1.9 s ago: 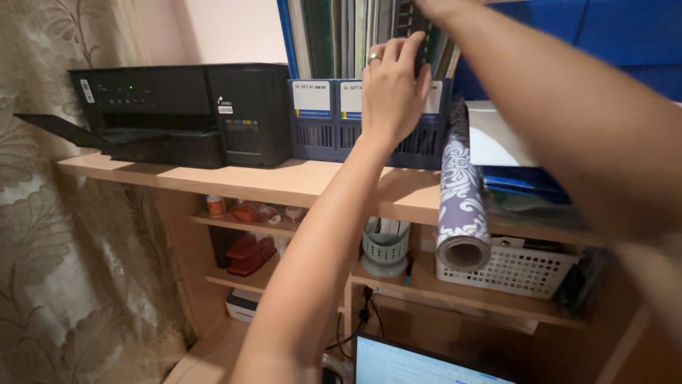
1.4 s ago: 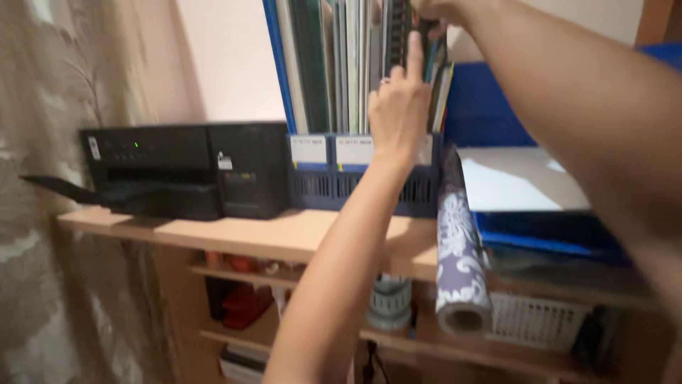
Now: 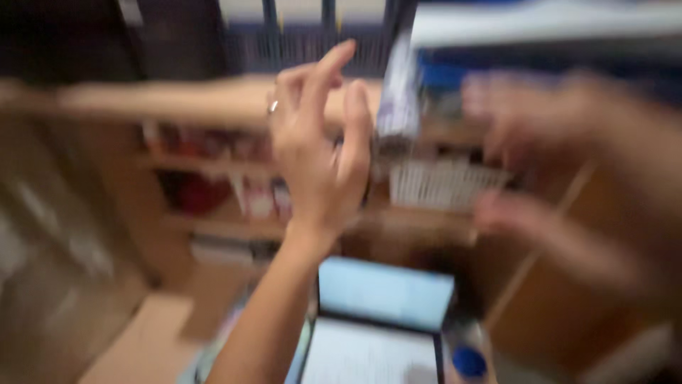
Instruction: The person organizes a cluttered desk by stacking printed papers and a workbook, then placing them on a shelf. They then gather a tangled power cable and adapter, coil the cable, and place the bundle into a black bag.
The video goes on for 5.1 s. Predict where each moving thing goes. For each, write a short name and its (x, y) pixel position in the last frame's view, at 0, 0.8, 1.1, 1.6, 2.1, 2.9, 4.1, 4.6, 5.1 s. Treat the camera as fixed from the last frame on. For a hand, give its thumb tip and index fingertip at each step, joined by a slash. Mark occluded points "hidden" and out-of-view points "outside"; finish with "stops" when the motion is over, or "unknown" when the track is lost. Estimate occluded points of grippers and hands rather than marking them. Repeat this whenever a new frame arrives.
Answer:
left hand: (357, 99)/(347, 67) (294, 356)/(295, 352) (278, 353)/(272, 345) (287, 318)/(271, 299) (285, 294)/(277, 285) (322, 283)/(322, 276) (330, 288)/(329, 286) (322, 323)/(318, 319) (295, 318)/(282, 295)
right hand: (475, 206)/(474, 111) (340, 350)/(336, 343) (310, 347)/(308, 343) (295, 340)/(294, 339) (350, 222)/(349, 222) (343, 228)/(346, 227) (331, 243)/(331, 233) (295, 311)/(288, 287) (286, 351)/(287, 330)

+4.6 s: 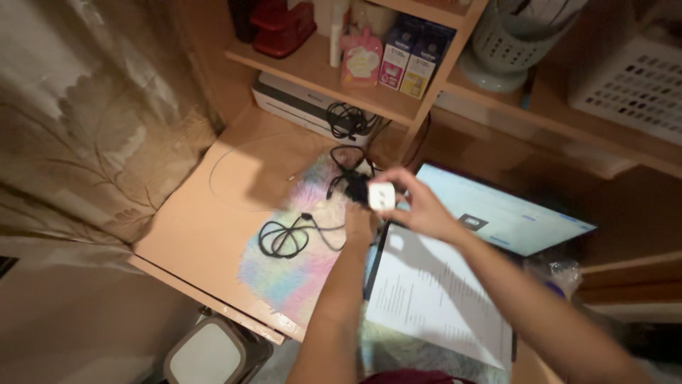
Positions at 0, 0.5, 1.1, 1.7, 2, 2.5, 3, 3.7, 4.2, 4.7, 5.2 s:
black power adapter with cable and white plug: (355, 188) (354, 188) (349, 186) (357, 187) (356, 188) (356, 191) (352, 189) (346, 182) (367, 192) (369, 195) (362, 192)
left hand: (374, 217)/(369, 210) (359, 214)/(348, 184) (344, 213)/(345, 210) (348, 215)/(354, 208) (328, 201)/(337, 197) (329, 204)/(336, 198) (343, 201)/(338, 193) (360, 168)/(353, 156) (381, 149)/(385, 144) (389, 154)/(398, 148) (368, 211)/(363, 178)
right hand: (378, 218)/(375, 187) (352, 252)/(357, 231) (378, 207)/(377, 200) (378, 214)/(378, 211) (384, 219)/(383, 219) (380, 222)/(380, 221) (377, 222)/(376, 220) (363, 212)/(358, 183) (380, 156)/(389, 150) (379, 168)/(378, 162) (373, 178)/(381, 175)

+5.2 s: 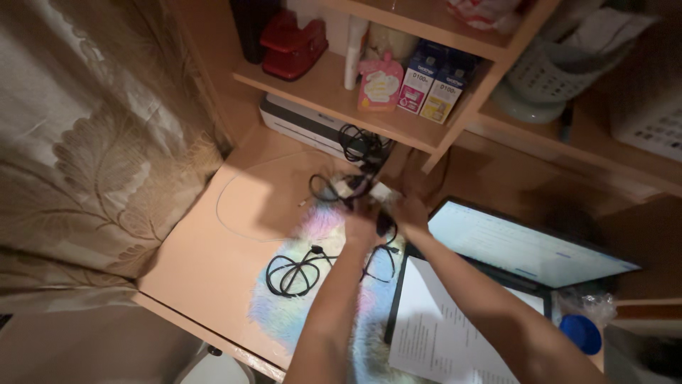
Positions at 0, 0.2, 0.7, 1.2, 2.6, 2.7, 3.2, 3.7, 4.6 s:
black power adapter with cable and white plug: (379, 222) (367, 229) (333, 227) outside outside outside hidden outside outside
printed white paper sheet: (456, 329) (459, 328) (474, 341) outside outside stops
left hand: (384, 238)/(377, 204) (378, 250)/(358, 219) (348, 232)/(330, 215) outside outside outside unknown
right hand: (388, 203)/(396, 199) (393, 213)/(399, 191) (381, 231)/(348, 234) outside unknown

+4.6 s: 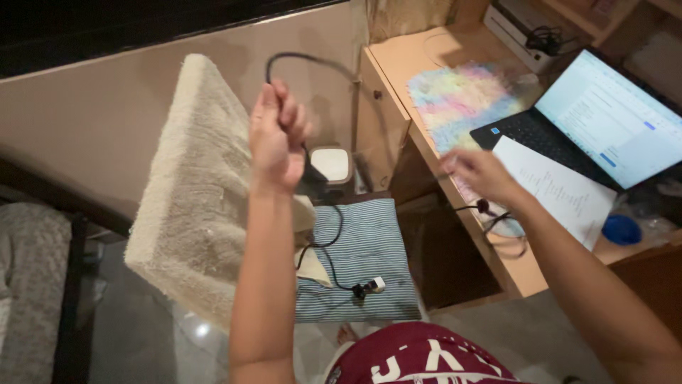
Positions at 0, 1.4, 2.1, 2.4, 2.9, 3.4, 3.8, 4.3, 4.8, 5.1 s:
black power adapter with cable and white plug: (313, 183) (296, 214) (381, 251) (365, 252) (347, 217) (381, 243) (335, 234) (308, 231) (384, 251) (400, 254)
left hand: (265, 86)/(282, 97) (251, 135)/(261, 105) (379, 203)/(404, 197) (344, 189)/(368, 181) (356, 192)/(358, 171) (375, 199)/(389, 213) (301, 173)/(317, 181) (258, 171)/(273, 174) (385, 210)/(401, 216) (393, 218)/(404, 231)
right hand: (446, 168)/(442, 162) (438, 213)/(444, 227) (415, 133)/(413, 134) (415, 164)/(412, 162) (400, 228)/(392, 222) (408, 188)/(407, 183) (446, 202)/(441, 205) (489, 181)/(480, 181) (431, 113)/(420, 107) (475, 71)/(467, 70)

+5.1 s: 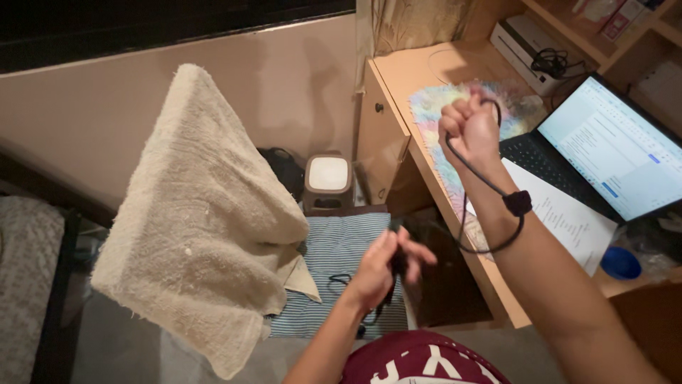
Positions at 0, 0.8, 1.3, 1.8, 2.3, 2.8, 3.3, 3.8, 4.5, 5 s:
black power adapter with cable and white plug: (396, 267) (414, 262) (359, 242) (393, 254) (401, 249) (368, 233) (367, 222) (342, 210) (385, 221) (385, 218)
left hand: (392, 230)/(402, 244) (409, 236)/(423, 247) (329, 190)/(342, 191) (388, 225)/(395, 233) (385, 224)/(406, 231) (364, 202)/(375, 211) (368, 198)/(378, 209) (343, 184)/(355, 195) (390, 206)/(398, 218) (409, 217)/(408, 211)
right hand: (479, 91)/(471, 90) (463, 139)/(460, 137) (425, 216)/(413, 225) (389, 216)/(384, 222) (405, 191)/(408, 204) (388, 246)/(387, 271) (389, 211)/(397, 178) (380, 249)/(374, 237) (409, 211)/(412, 193) (403, 204)/(400, 197)

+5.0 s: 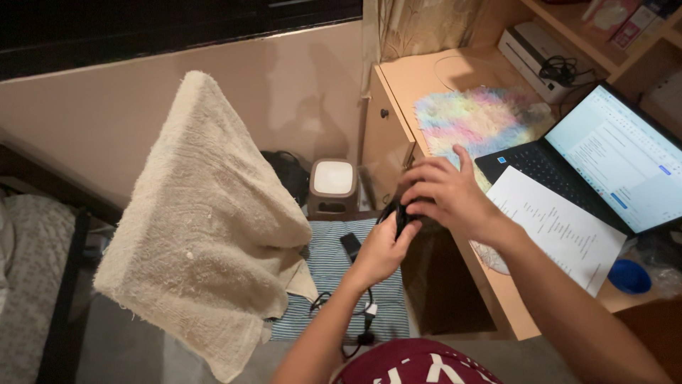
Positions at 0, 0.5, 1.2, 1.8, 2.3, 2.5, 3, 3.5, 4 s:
black power adapter with cable and white plug: (392, 224) (394, 234) (397, 232) (405, 229) (409, 230) (411, 229) (424, 224) (419, 230) (418, 231)
left hand: (417, 225)/(416, 218) (421, 246)/(408, 239) (415, 220)/(413, 236) (426, 229)/(422, 233) (422, 223)/(423, 235) (429, 224)/(431, 236) (441, 234)/(433, 241) (435, 237)/(424, 244) (435, 244)/(421, 225)
right hand: (411, 212)/(409, 204) (420, 225)/(428, 220) (423, 219)/(430, 219) (429, 214)/(438, 213) (428, 218)/(437, 216) (433, 218)/(442, 217) (439, 200)/(448, 200) (433, 196)/(438, 200) (435, 200)/(438, 203)

